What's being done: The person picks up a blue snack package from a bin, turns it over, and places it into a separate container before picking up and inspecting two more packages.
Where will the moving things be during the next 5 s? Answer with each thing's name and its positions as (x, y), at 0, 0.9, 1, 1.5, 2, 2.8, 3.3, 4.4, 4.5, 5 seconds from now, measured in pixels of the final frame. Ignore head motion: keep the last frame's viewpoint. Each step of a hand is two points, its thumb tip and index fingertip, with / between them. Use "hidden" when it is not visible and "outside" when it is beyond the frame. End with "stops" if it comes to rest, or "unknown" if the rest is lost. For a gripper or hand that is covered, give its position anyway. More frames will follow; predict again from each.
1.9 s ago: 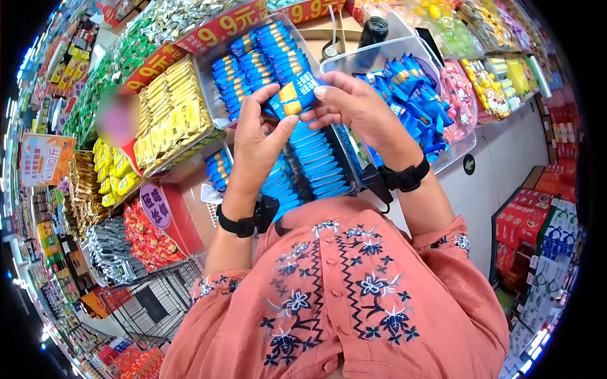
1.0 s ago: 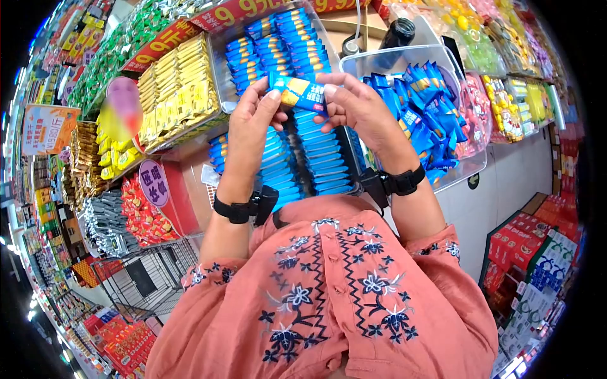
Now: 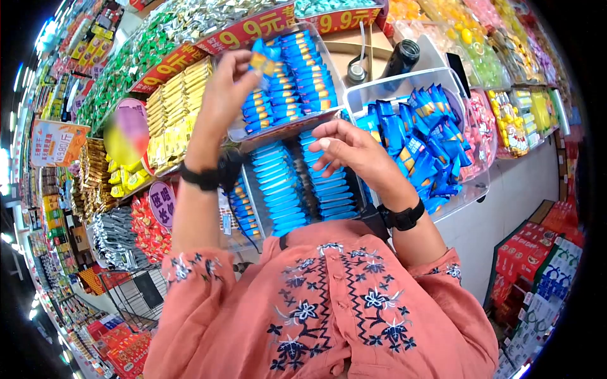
blue snack package: (264, 63) (272, 53) (273, 52) (274, 52) (269, 57) (271, 54) (268, 58) stops
blue snack package: hidden hidden hidden hidden hidden hidden hidden hidden (409, 115) (328, 146)
left hand: (258, 72)/(252, 56) (266, 60)/(268, 52) (267, 60)/(269, 52) (267, 57)/(270, 48) (263, 50)/(257, 41) (268, 69)/(265, 53) (270, 54)/(262, 43) (309, 158)/(310, 142) (306, 156)/(309, 143) (297, 151)/(313, 138)
right hand: (324, 142)/(317, 138) (326, 137)/(317, 138) (327, 139)/(318, 138) (327, 138)/(317, 138) (329, 141)/(319, 142) (448, 263)/(420, 274) (497, 378)/outside (394, 117)/(400, 110) (408, 106)/(410, 96) (346, 159)/(336, 112)

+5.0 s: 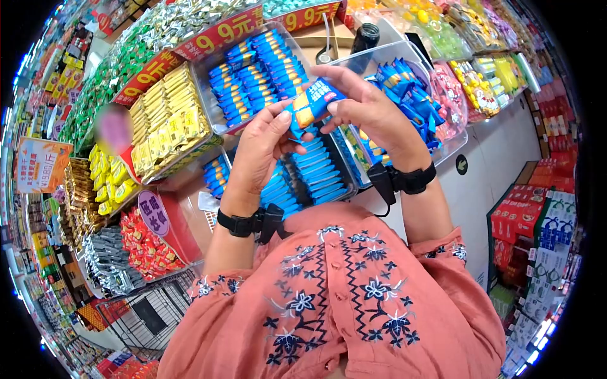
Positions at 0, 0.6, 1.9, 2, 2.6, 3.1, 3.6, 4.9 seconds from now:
blue snack package: (312, 103) (299, 107) (219, 55) (214, 53) (216, 58) (220, 58) (221, 58) (215, 64)
left hand: (285, 111)/(296, 103) (291, 124)/(292, 113) (215, 63)/(210, 55) (208, 59)/(204, 52) (208, 55)/(208, 56) (213, 57)/(212, 57) (214, 58)/(210, 57) (294, 133)/(295, 134)
right hand: (331, 105)/(314, 74) (313, 93)/(303, 88) (293, 106)/(291, 95) (293, 107)/(291, 96) (294, 105)/(292, 98) (293, 107)/(291, 101) (293, 108)/(291, 104) (347, 104)/(348, 97)

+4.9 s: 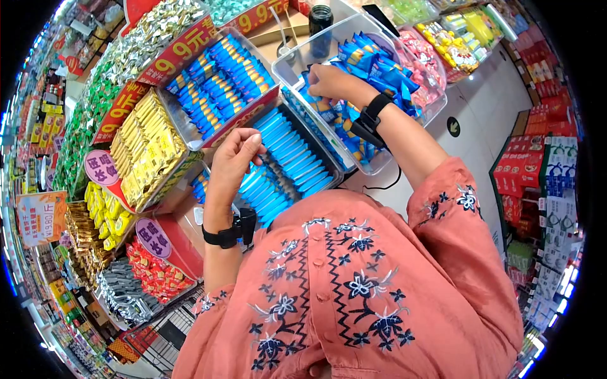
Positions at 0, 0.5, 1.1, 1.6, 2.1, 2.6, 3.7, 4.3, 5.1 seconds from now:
blue snack package: hidden hidden (274, 85) (255, 99) (253, 99) (245, 109) (181, 80) (183, 79) (179, 86)
left hand: (256, 135)/(260, 136) (262, 138)/(264, 138) (245, 112)/(255, 104) (230, 123)/(238, 116) (230, 122)/(237, 115) (233, 114)/(233, 103) (172, 81)/(172, 81) (178, 79)/(176, 77) (178, 59)/(170, 56)
right hand: (310, 91)/(310, 84) (321, 90)/(326, 93) (305, 69)/(302, 74) (281, 84)/(282, 90) (276, 83)/(277, 89) (259, 94)/(260, 97) (260, 90)/(258, 91) (262, 88)/(260, 89) (326, 33)/(320, 36)

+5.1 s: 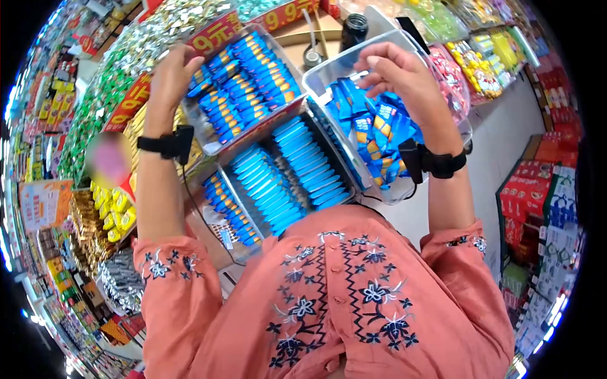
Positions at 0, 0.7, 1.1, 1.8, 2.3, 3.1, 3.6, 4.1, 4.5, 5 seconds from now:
blue snack package: hidden hidden (348, 99) (362, 93) (327, 129) (273, 132) (275, 128) (263, 124) (211, 93) (204, 81)
left hand: (200, 58)/(191, 53) (277, 110)/(278, 109) (280, 140)/(280, 138) (283, 154)/(284, 151) (297, 129)/(305, 124) (256, 139)/(256, 125) (260, 138)/(254, 121) (253, 130)/(249, 123) (211, 94)/(203, 92) (199, 82)/(196, 82)
right hand: (372, 57)/(362, 57) (347, 97)/(356, 90) (343, 105)/(355, 96) (363, 91)/(367, 88) (347, 142)/(328, 117) (307, 129)/(305, 129) (305, 122)/(308, 125) (301, 122)/(297, 117) stops

